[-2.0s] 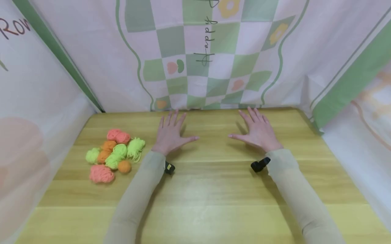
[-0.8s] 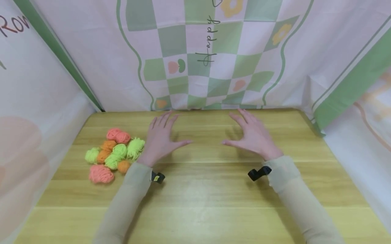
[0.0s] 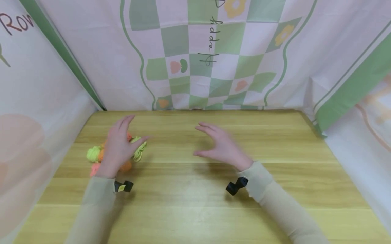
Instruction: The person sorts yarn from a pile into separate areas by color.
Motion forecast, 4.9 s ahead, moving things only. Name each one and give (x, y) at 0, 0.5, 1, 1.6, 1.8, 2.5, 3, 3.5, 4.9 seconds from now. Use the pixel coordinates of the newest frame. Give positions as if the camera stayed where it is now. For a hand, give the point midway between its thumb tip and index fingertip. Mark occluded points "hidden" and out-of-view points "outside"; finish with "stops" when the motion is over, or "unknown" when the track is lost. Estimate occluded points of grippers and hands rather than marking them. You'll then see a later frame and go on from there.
small orange yarn ball: (126, 166) (126, 166) (126, 166) (126, 166) (126, 166) (125, 166) (127, 169) (135, 168) (177, 142)
orange yarn skein: (101, 153) (101, 153) (101, 153) (101, 153) (101, 153) (107, 148) stops
left hand: (150, 126) (133, 131) (117, 140) (118, 146) stops
right hand: (203, 140) (183, 154) (167, 165) (149, 166) (141, 167) (130, 169) (132, 171) (140, 169) (183, 143)

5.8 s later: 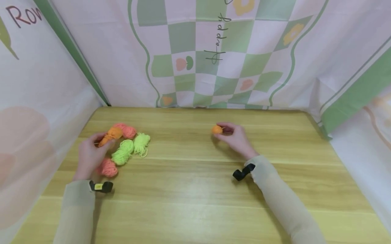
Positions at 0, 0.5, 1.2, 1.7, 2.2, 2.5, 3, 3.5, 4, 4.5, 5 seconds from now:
small orange yarn ball: (217, 130) (232, 127) (261, 123) (275, 124) stops
orange yarn skein: (111, 136) (113, 138) (114, 138) (114, 138) (116, 134) (118, 132) (136, 132) (162, 132) (185, 136) (202, 136) (220, 137)
left hand: (119, 137) (121, 139) (121, 140) (121, 139) (124, 135) (126, 133) (144, 132) (170, 133) (193, 136) (210, 138) (226, 138)
right hand: (224, 130) (239, 126) (268, 122) (282, 122) stops

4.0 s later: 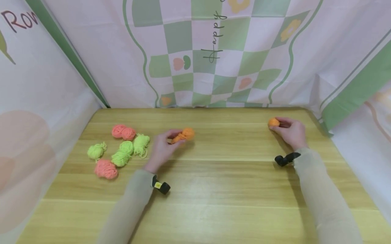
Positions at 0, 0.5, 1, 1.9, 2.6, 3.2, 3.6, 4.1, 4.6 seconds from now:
orange yarn skein: (184, 136) (201, 135) (219, 136) (239, 137) (253, 127) (257, 123) (259, 125) (265, 127) (264, 127)
left hand: (192, 136) (209, 137) (225, 137) (243, 139) (255, 130) (261, 127) (264, 128) (274, 132) (265, 128)

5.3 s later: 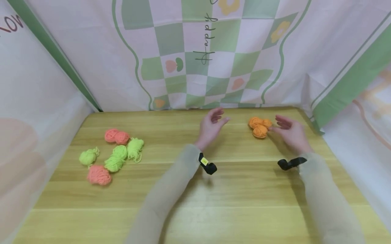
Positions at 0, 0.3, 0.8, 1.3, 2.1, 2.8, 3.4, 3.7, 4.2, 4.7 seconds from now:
left hand: (234, 113) (228, 113) (215, 114) (198, 119) (182, 132) (150, 135) (128, 141) (127, 144) (126, 147) (129, 151)
right hand: (281, 121) (279, 118) (269, 117) (253, 124) (229, 141) (211, 153) (200, 152) (194, 151) (179, 150) (164, 150)

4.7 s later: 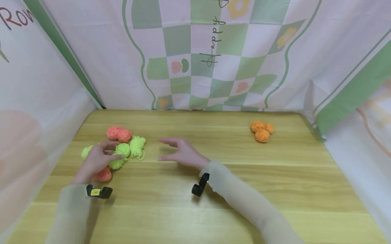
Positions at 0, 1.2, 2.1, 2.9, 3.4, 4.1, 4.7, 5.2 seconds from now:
small lime yarn bundle with loose ends: (137, 146) (137, 146) (137, 144) (140, 144) (143, 142) (156, 136) (175, 127) (186, 126)
right hand: (167, 149) (147, 145) (150, 144) (149, 145) (152, 143) (166, 138) (185, 129) (195, 128)

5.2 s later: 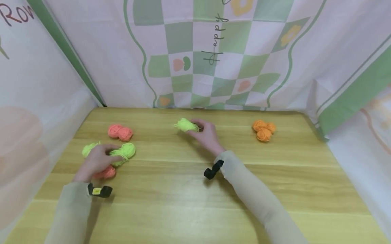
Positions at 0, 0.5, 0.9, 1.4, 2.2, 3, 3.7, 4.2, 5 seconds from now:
small lime yarn bundle with loose ends: (187, 125) (195, 126) (204, 123) (216, 121) (220, 126) stops
large lime yarn skein: (124, 153) (124, 153) (124, 153) (124, 153) (124, 153) (126, 150) (137, 143) (148, 141) (173, 140)
left hand: (131, 153) (131, 153) (131, 153) (132, 152) (131, 153) (134, 149) (143, 143) (154, 142) (180, 141)
right hand: (196, 127) (204, 128) (213, 125) (225, 122) (231, 127) unknown

